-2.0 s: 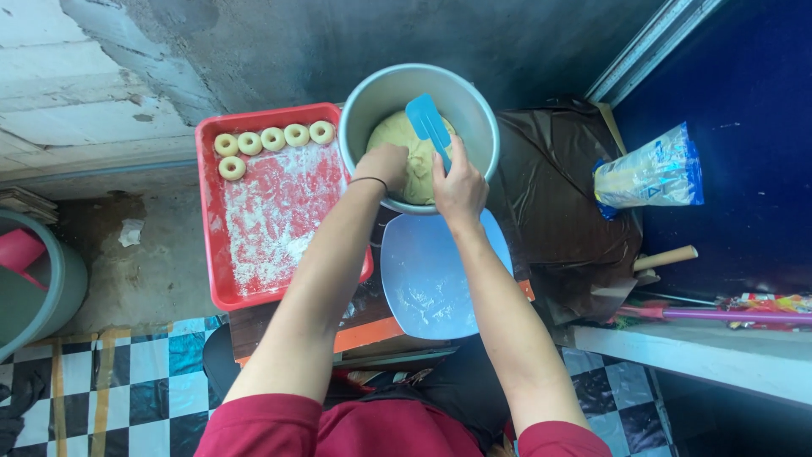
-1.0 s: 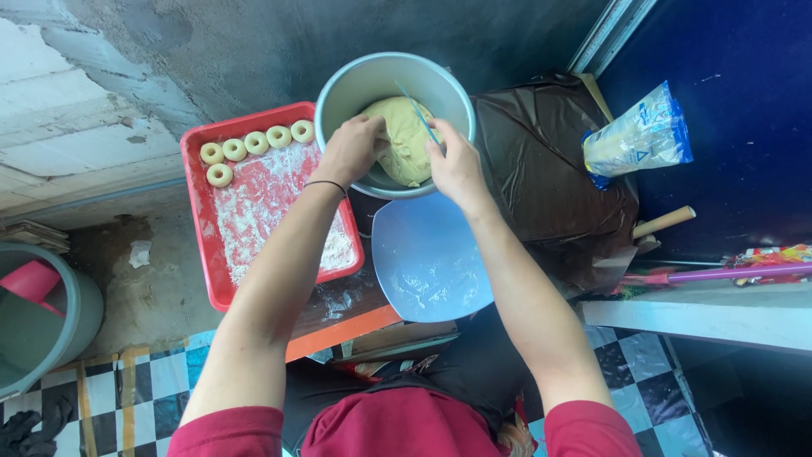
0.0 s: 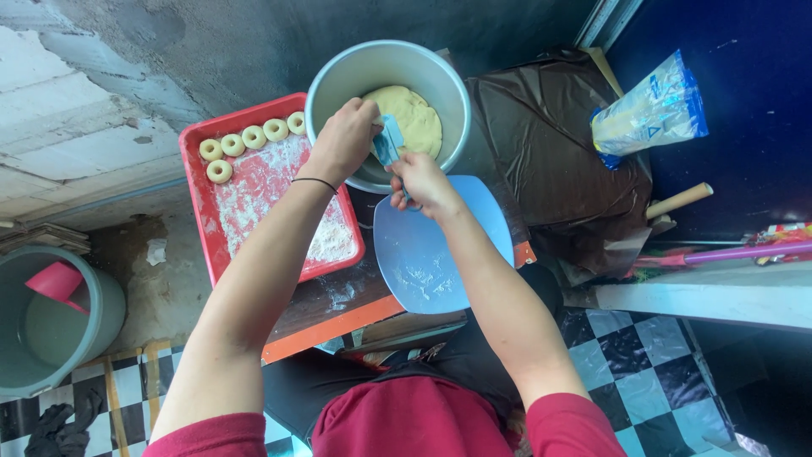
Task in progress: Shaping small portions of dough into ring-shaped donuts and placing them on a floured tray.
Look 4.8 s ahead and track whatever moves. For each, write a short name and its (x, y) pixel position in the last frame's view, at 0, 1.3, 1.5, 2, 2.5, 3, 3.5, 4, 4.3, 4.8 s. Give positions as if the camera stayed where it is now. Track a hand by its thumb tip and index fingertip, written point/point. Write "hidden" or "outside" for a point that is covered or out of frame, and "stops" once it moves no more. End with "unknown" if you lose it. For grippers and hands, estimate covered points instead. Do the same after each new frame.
blue plastic spatula: (391, 155) (415, 164) stops
small piece of dough: hidden (426, 288) (426, 292) (435, 297) (438, 300) (436, 287) (431, 296) (437, 293) (431, 295) (430, 300)
left hand: (376, 124)/(371, 121) (422, 291)/(420, 280) (423, 288)/(427, 283) (418, 290)/(429, 288) (435, 313)/(434, 264) (438, 312)/(431, 275) (422, 305)/(424, 263) (437, 306)/(434, 278) (418, 295)/(425, 279) (432, 303)/(430, 292)
right hand: (399, 164)/(391, 169) (433, 286)/(429, 271) (433, 291)/(430, 277) (454, 285)/(439, 276) (463, 280)/(437, 287) (444, 291)/(448, 280) (454, 300)/(438, 283) (443, 305)/(444, 283) (443, 294)/(440, 277) (439, 301)/(438, 291)

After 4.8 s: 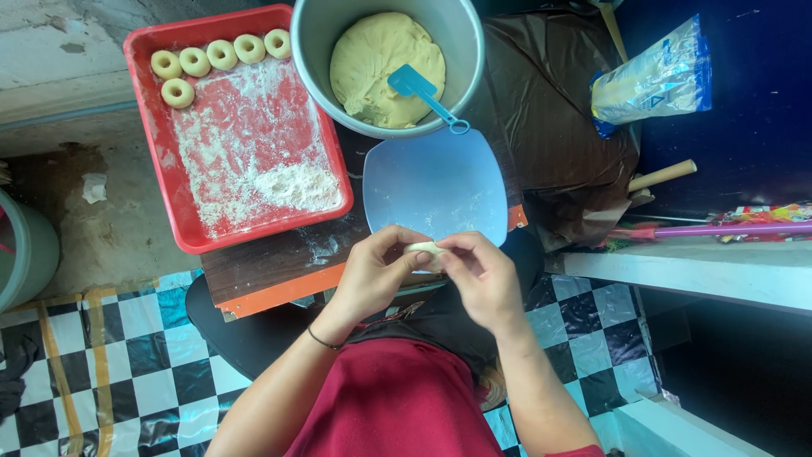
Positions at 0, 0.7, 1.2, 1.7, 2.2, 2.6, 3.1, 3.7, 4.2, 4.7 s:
small piece of dough: (428, 253) (433, 245) (433, 240) (430, 243) (427, 247) (439, 235) (422, 234) (430, 239) (430, 250) (431, 249)
left hand: (431, 257)/(427, 245) (426, 256)/(426, 247) (422, 252)/(421, 246) (410, 218)/(435, 204) (425, 218)/(420, 240) (396, 210)/(423, 210) (424, 231)/(449, 215) (433, 240)/(432, 224) (419, 237)/(430, 235) (422, 247)/(424, 238)
right hand: (438, 254)/(436, 244) (445, 242)/(437, 231) (445, 227)/(440, 223) (427, 224)/(425, 241) (452, 217)/(439, 235) (455, 227)/(452, 230) (438, 242)/(444, 218) (441, 245)/(444, 233) (444, 247)/(439, 236) (443, 251)/(443, 237)

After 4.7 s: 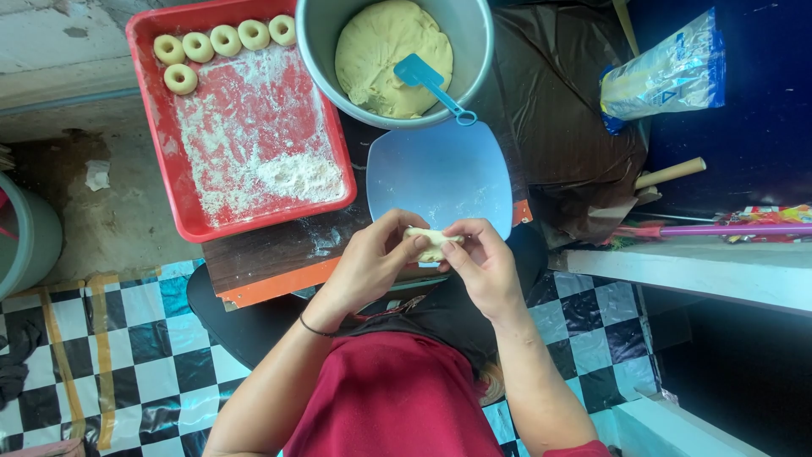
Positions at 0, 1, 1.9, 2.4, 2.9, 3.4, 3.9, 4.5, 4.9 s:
small piece of dough: (433, 242) (429, 240) (439, 218) (443, 160) (437, 170) stops
left hand: (424, 241)/(426, 232) (428, 246)/(427, 230) (410, 221)/(412, 205) (403, 239)/(408, 227) (402, 232)/(406, 220) (383, 238)/(380, 221) stops
right hand: (445, 245)/(445, 231) (436, 250)/(436, 226) (463, 221)/(468, 202) (443, 185)/(436, 179) (435, 180)/(431, 171) (439, 191)/(434, 175) (441, 169)/(444, 158) (455, 212)/(436, 179) (444, 181)/(446, 169)

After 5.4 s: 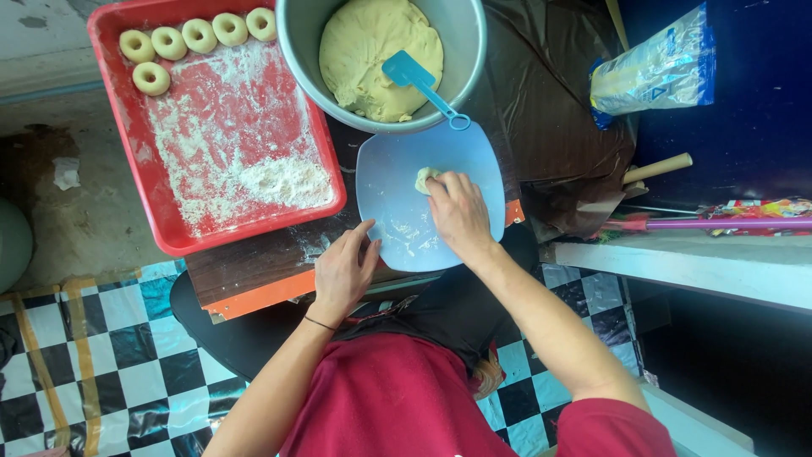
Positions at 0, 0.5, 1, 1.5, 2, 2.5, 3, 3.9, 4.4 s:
small piece of dough: (426, 180) (419, 213) (427, 247) (426, 242) (432, 237) (449, 236) (447, 229) (449, 238) (453, 242)
left hand: (376, 240)/(374, 220) (402, 222)/(399, 192) (417, 248)/(418, 230) (413, 252)/(411, 227) (429, 246)/(418, 223) (439, 255)/(429, 238) (438, 239)/(436, 236) (446, 261)/(424, 238) (453, 259)/(455, 245)
right hand: (431, 196)/(427, 181) (431, 210)/(425, 192) (439, 247)/(435, 229) (448, 254)/(436, 232) (427, 261)/(447, 222) (467, 245)/(474, 234) (454, 252)/(445, 240) (467, 251)/(468, 234) (454, 253)/(438, 251)

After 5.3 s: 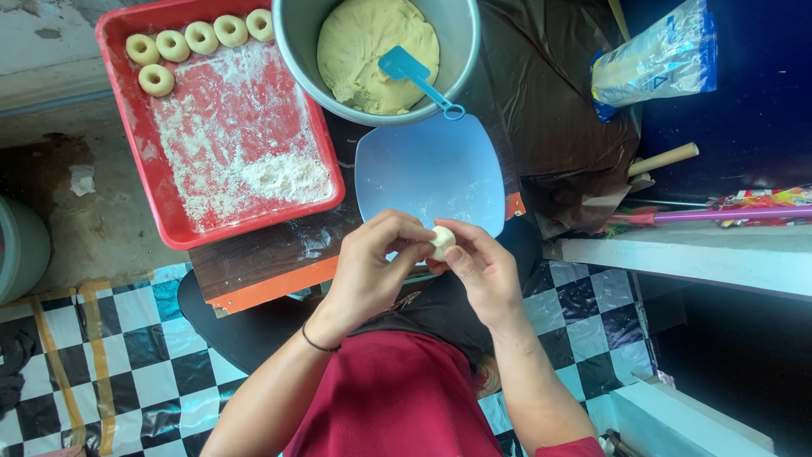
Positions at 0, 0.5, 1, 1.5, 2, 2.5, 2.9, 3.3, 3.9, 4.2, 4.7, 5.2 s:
small piece of dough: (440, 242) (437, 248) (436, 245) (452, 175) (436, 172) hidden hidden hidden (438, 176) (435, 181) (430, 189) (446, 179)
left hand: (431, 245)/(433, 234) (433, 258)/(436, 236) (434, 252)/(433, 234) (380, 231)/(375, 215) (377, 230)/(363, 217) (374, 229)/(365, 219) stops
right hand: (445, 250)/(437, 226) (459, 238)/(435, 231) (440, 251)/(429, 224) (451, 182)/(455, 162) (434, 163)/(437, 139) (408, 179)/(407, 154) (415, 185)/(411, 160) (413, 187)/(410, 163) (434, 184)/(434, 163) (419, 200)/(412, 177) (427, 198)/(422, 176) (442, 188)/(442, 164)

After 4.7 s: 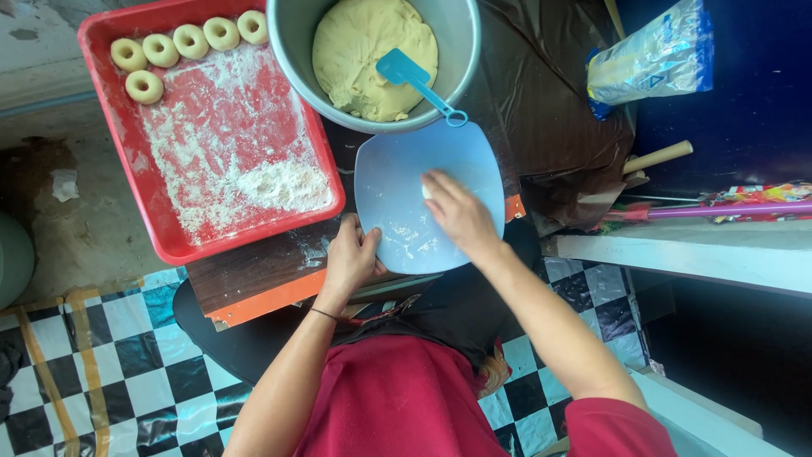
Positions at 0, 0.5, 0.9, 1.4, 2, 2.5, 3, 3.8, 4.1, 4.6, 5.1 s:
small piece of dough: (429, 190) (445, 180) (434, 188) (436, 187) (450, 166) (439, 168) (437, 173) (434, 183) hidden hidden hidden
right hand: (426, 199)/(420, 177) (440, 189)/(440, 165) (428, 195)/(423, 175) (431, 193)/(429, 169) (442, 168)/(451, 143) (431, 171)/(438, 149) (434, 162)/(436, 140) (431, 191)/(424, 168) (406, 194)/(399, 174) (399, 197)/(393, 178) (412, 205)/(404, 185)

